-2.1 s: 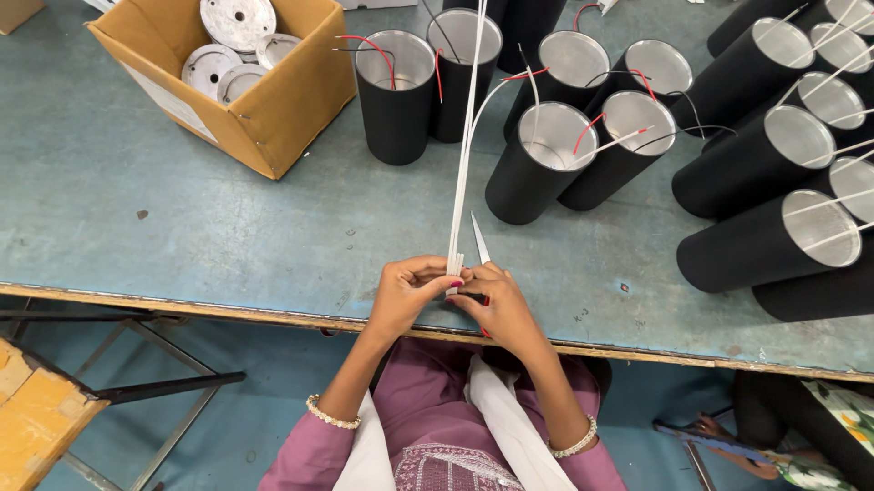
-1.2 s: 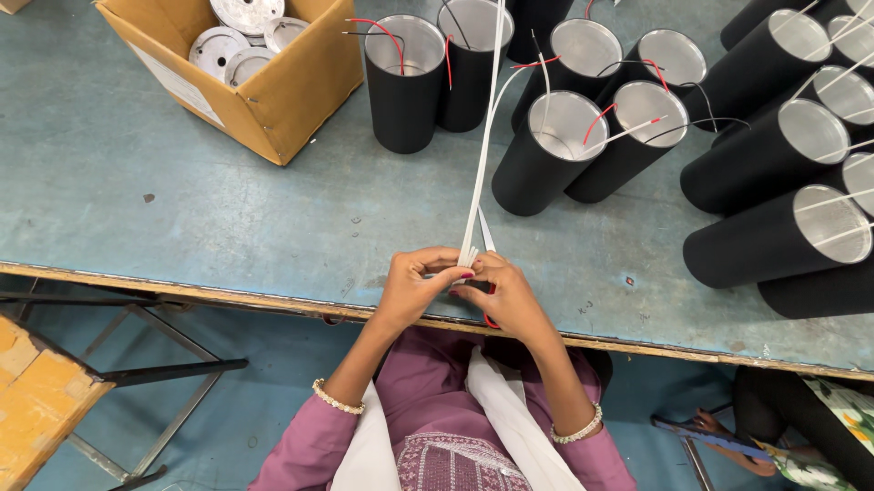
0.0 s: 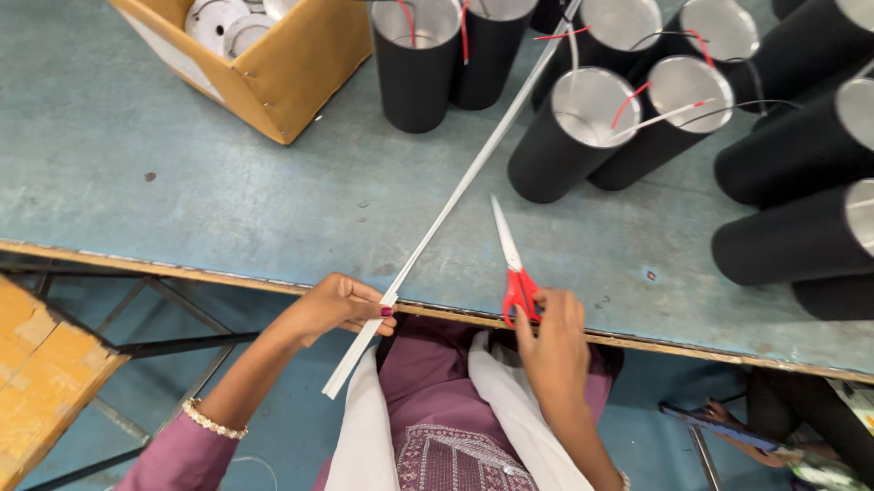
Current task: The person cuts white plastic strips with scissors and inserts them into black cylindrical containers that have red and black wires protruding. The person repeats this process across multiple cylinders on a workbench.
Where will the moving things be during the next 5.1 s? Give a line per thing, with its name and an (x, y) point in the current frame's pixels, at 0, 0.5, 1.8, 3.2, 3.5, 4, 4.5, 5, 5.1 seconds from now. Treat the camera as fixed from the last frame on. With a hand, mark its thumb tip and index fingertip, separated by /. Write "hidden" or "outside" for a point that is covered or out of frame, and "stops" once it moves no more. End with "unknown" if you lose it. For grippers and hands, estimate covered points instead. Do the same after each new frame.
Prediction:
red-handled scissors: (515, 269) (482, 341) (373, 313) (633, 278) (642, 272) stops
bunch of long white plastic strips: (452, 202) (428, 217) (441, 201) (452, 175) (452, 175) (461, 166) (492, 187) (492, 200) (488, 201)
bunch of short white plastic strips: hidden hidden hidden (349, 183) (368, 157) (353, 185) stops
single short white plastic strip: hidden hidden hidden hidden hidden (373, 232) (426, 273) (454, 277) (451, 286)
left hand: (385, 307)/(393, 308) (350, 292)/(361, 293) (340, 296)/(352, 296) (366, 152)/(362, 149) (366, 141)/(360, 144) (416, 233)/(402, 228) (465, 261)/(462, 272) (465, 245)/(483, 251) (465, 244)/(482, 254)
right hand: (519, 313)/(539, 298) (513, 392)/(512, 383) (403, 348)/(395, 357) (635, 313)/(663, 309) (654, 304)/(664, 310) (591, 293)/(591, 293) (456, 291)/(437, 295) (451, 309)/(440, 317) (459, 310)/(451, 320)

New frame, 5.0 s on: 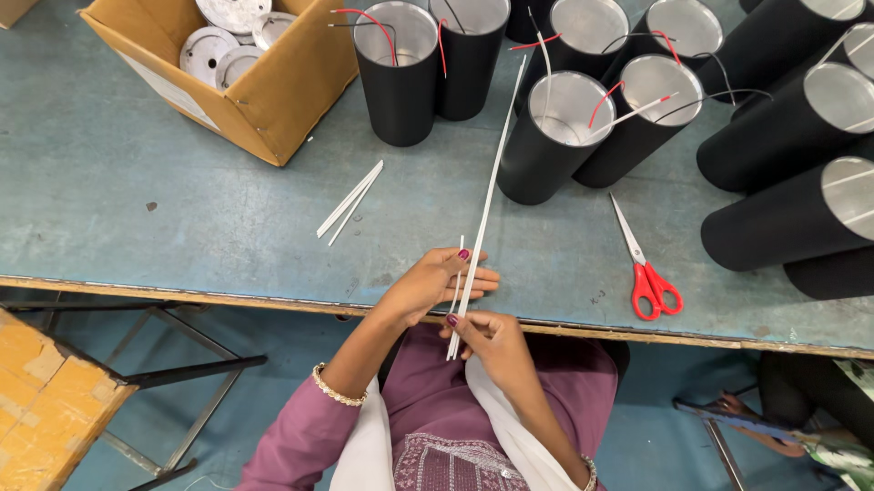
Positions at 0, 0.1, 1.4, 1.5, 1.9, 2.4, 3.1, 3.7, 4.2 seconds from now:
red-handled scissors: (640, 266) (640, 266) (640, 266) (640, 266) (640, 266) (640, 266) (659, 301) (622, 351) (362, 370)
bunch of long white plastic strips: (488, 207) (484, 209) (486, 151) (489, 150) (490, 151) (464, 221) (389, 252) (321, 259) (337, 258)
left hand: (464, 254)/(483, 258) (464, 253)/(482, 261) (479, 256)/(487, 243) (479, 257)/(488, 244) (478, 255)/(487, 244) (398, 317)/(412, 315) (295, 331)/(306, 333) (254, 335)/(267, 336) (283, 325)/(299, 322)
right hand: (454, 318)/(444, 327) (462, 319)/(456, 329) (474, 288)/(474, 276) (472, 289)/(473, 277) (473, 298)/(476, 287) (591, 310)/(600, 294) (659, 347)/(683, 344) (618, 402)/(602, 384) (390, 400)/(387, 409)

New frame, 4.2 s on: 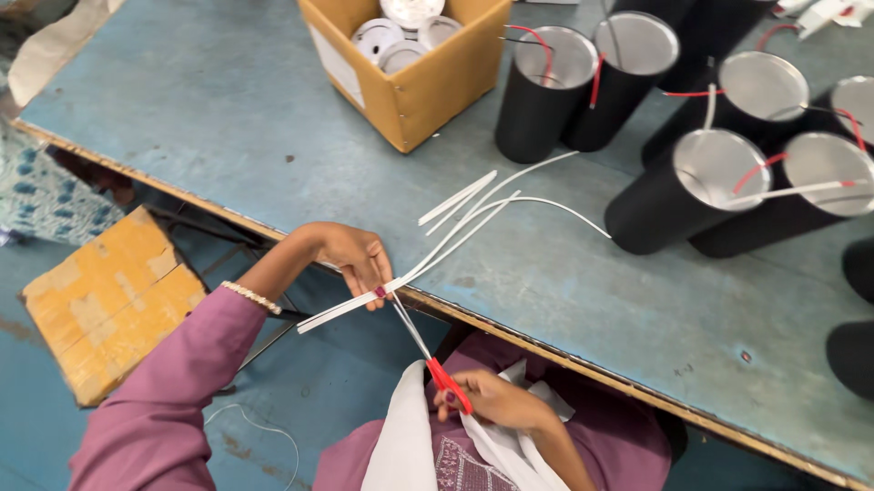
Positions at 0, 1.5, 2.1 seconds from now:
red-handled scissors: (430, 360) (431, 325) (446, 361)
bunch of long white plastic strips: (440, 250) (437, 246) (472, 228)
left hand: (375, 294)/(387, 296) (381, 297)/(392, 296) (385, 270)/(399, 273)
right hand: (447, 398)/(439, 406) (449, 361)/(452, 368) (469, 405)/(470, 412)

